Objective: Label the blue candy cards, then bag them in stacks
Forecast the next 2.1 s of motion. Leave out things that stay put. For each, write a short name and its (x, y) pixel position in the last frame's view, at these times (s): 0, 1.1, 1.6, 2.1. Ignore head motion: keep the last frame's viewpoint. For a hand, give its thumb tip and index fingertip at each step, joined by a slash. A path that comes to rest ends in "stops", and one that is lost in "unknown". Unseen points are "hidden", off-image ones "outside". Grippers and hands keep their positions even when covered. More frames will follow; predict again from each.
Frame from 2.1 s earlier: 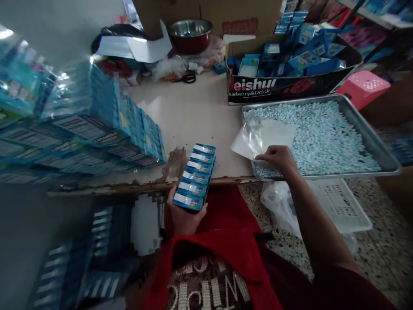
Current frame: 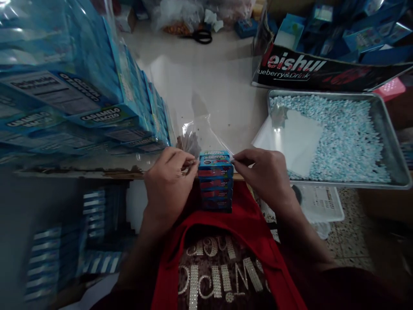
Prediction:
stack of blue candy cards: (216, 181) (216, 179) (220, 189) (226, 170)
clear plastic bag: (206, 139) (217, 148) (220, 165) (228, 164)
left hand: (195, 161)/(195, 166) (214, 176)/(203, 147) (221, 216)/(216, 191) unknown
right hand: (235, 160)/(231, 161) (217, 180)/(233, 134) (226, 226)/(228, 183) (239, 210)/(236, 182)

